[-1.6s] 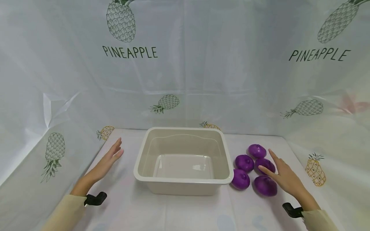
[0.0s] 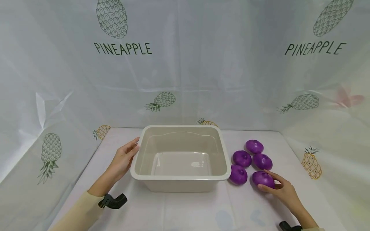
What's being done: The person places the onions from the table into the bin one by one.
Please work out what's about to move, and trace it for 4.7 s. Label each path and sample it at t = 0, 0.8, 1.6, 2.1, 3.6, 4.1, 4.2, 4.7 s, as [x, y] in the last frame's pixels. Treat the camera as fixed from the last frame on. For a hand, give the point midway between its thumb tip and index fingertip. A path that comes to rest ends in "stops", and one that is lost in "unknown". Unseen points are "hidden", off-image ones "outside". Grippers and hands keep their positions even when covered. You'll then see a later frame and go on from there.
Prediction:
purple onion: [263, 180] [264, 162] [224, 126] [184, 128] [156, 172] stops
right hand: [267, 181] [269, 161] [226, 124] [184, 126] [153, 176] [154, 179] [154, 179] [154, 176]

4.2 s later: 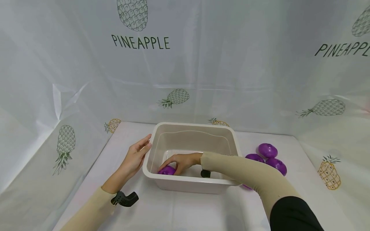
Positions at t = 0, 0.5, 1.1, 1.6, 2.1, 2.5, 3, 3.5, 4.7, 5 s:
purple onion: [247, 187] [247, 187] [247, 187] [247, 187] [247, 187] [247, 187] [247, 187] [257, 183] [265, 170] [272, 155]
right hand: [165, 178] [165, 175] [178, 153] [207, 139] [243, 138] [260, 156] [259, 173] [253, 181] [263, 170] [270, 154]

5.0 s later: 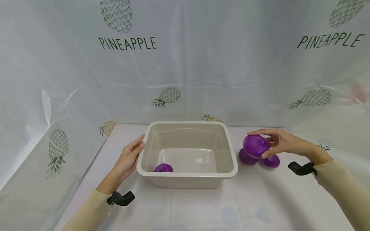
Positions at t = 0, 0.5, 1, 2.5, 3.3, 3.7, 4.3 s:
purple onion: [256, 146] [232, 131] [203, 140] [180, 170] [180, 170] stops
right hand: [259, 147] [235, 132] [203, 142] [180, 179] [181, 179] [182, 167] [196, 133]

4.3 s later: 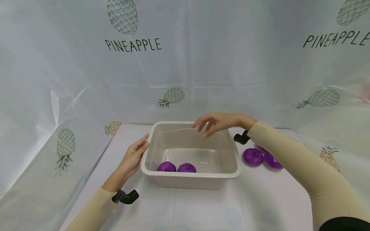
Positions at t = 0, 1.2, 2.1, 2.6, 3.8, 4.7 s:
purple onion: [253, 157] [253, 157] [252, 157] [253, 154] [232, 116] [181, 128]
right hand: [200, 134] [251, 146] [252, 158] [252, 154] [232, 115] [179, 128]

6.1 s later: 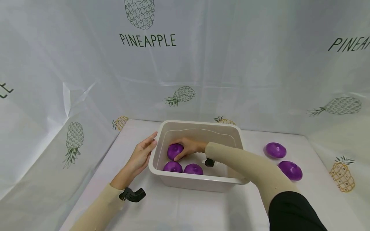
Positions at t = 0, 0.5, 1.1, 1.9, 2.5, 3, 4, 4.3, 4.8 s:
right hand: [172, 155] [172, 156] [175, 149] [203, 125] [254, 124] [287, 142] [296, 166] stops

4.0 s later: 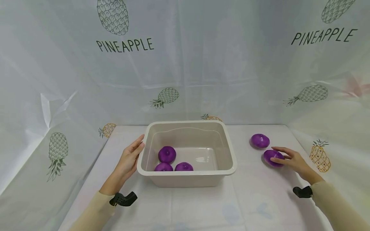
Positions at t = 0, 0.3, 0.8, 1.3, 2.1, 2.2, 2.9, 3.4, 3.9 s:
purple onion: [274, 158] [273, 158] [274, 157] [271, 143] [237, 110] [231, 109] [194, 124] [184, 138] [181, 147]
right hand: [277, 154] [276, 156] [277, 155] [276, 139] [239, 106] [232, 105] [193, 122] [182, 138] [178, 148]

